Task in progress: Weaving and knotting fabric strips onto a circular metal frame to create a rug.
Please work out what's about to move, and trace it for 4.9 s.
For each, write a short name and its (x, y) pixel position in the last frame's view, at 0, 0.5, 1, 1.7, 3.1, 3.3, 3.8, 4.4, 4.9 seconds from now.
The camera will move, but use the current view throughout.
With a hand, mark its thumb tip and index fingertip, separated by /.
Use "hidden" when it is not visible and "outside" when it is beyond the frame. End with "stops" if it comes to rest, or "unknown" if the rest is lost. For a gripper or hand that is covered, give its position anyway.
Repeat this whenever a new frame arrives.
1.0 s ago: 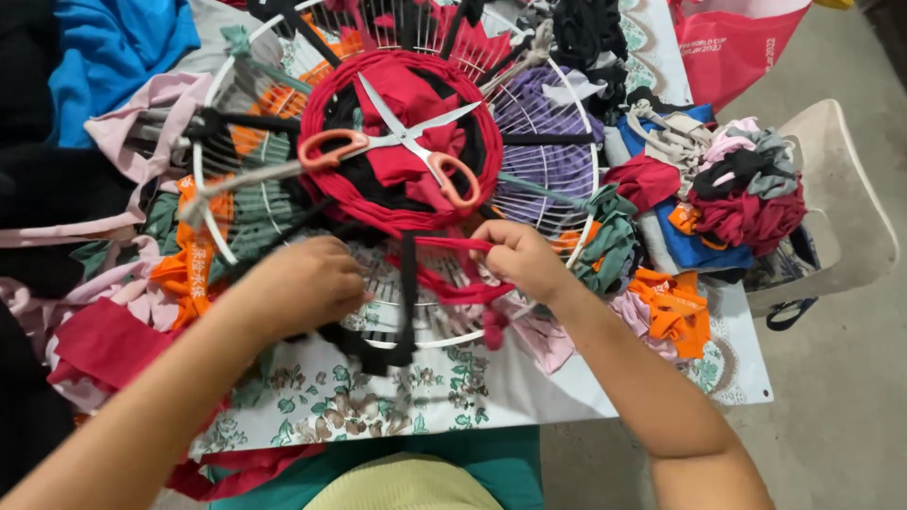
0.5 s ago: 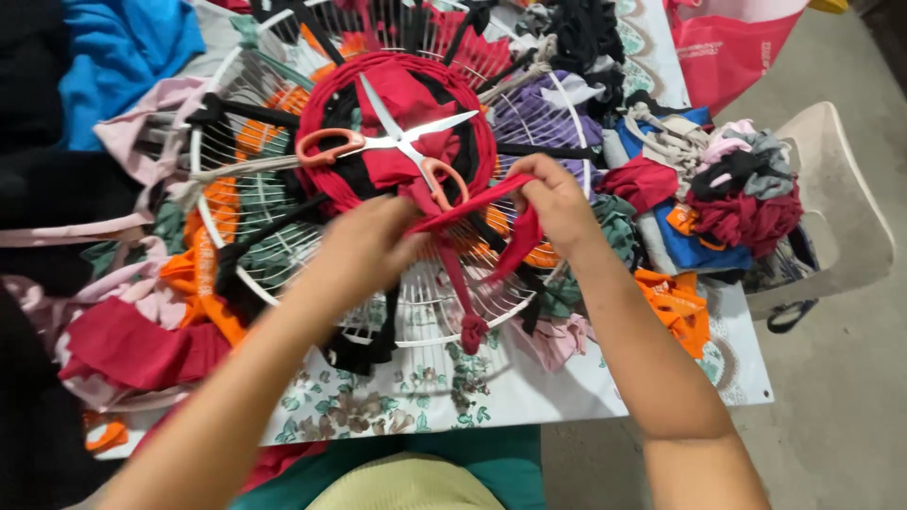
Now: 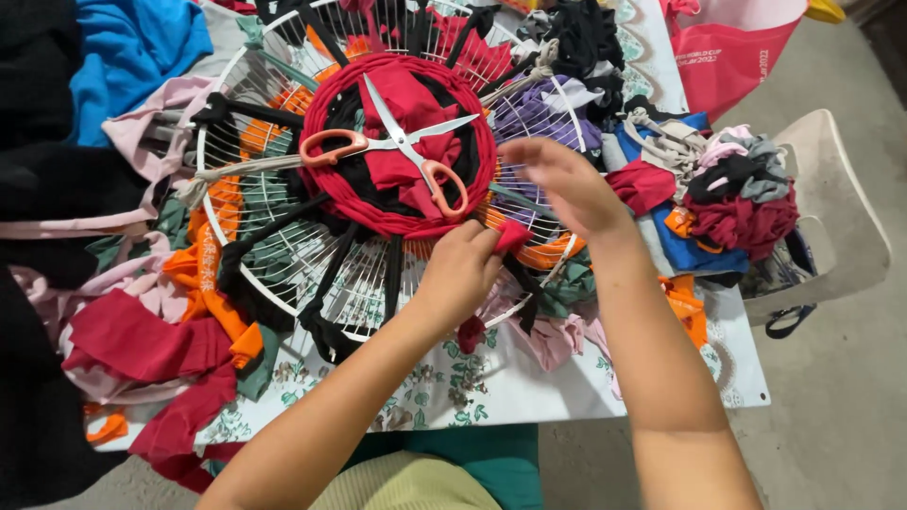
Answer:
circular wire frame with woven rug: (397, 156) (409, 152) (437, 158) (425, 157) (418, 166) stops
red fabric strip: (507, 235) (519, 274) (426, 281) (434, 286) (457, 230) (477, 204) (500, 239) (485, 255) (498, 258)
left hand: (499, 256)/(495, 252) (503, 274)/(495, 269) (414, 263)/(417, 259) (427, 291)/(424, 294) (364, 258)/(371, 250) (380, 243)/(381, 236) (472, 263)/(474, 256) (484, 291)/(481, 283) (451, 296)/(469, 269)
right hand: (526, 177)/(505, 155) (505, 164)/(503, 169) (471, 240)/(473, 234) (431, 250)/(440, 240) (491, 224)/(475, 208) (514, 198)/(497, 186) (507, 219)/(497, 218) (485, 257)/(471, 251) (488, 230)/(492, 236)

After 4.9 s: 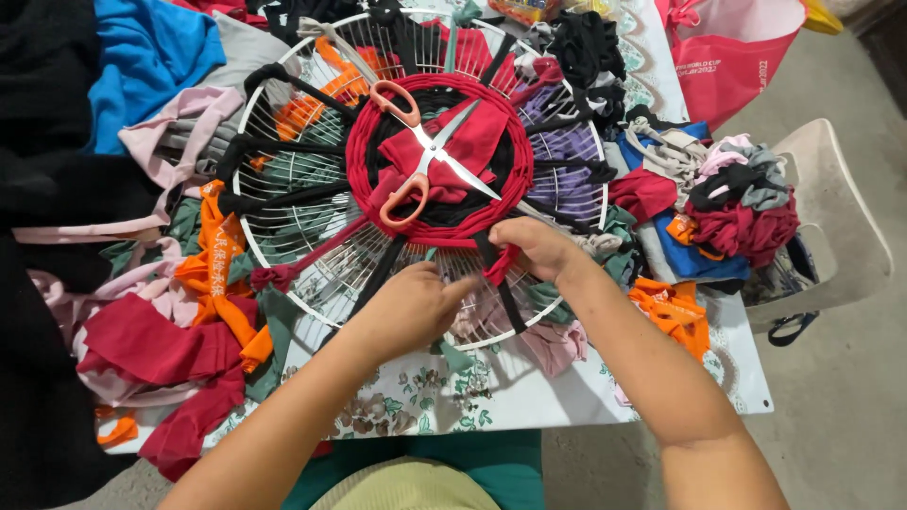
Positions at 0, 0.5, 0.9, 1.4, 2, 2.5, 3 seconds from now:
red fabric strip: (500, 262) (498, 225) (523, 176) (494, 207) (513, 190) (511, 205) (503, 205)
left hand: (454, 301)/(473, 273) (438, 315)/(450, 313) (439, 312)/(454, 307) (490, 239)/(479, 181) (486, 214)/(496, 206) (493, 225)/(497, 206) (494, 224)/(494, 203)
right hand: (490, 234)/(495, 240) (518, 225)/(507, 212) (547, 164)/(538, 147) (482, 203)/(483, 187) (506, 201)/(514, 197) (504, 211)/(520, 201) (502, 213)/(509, 202)

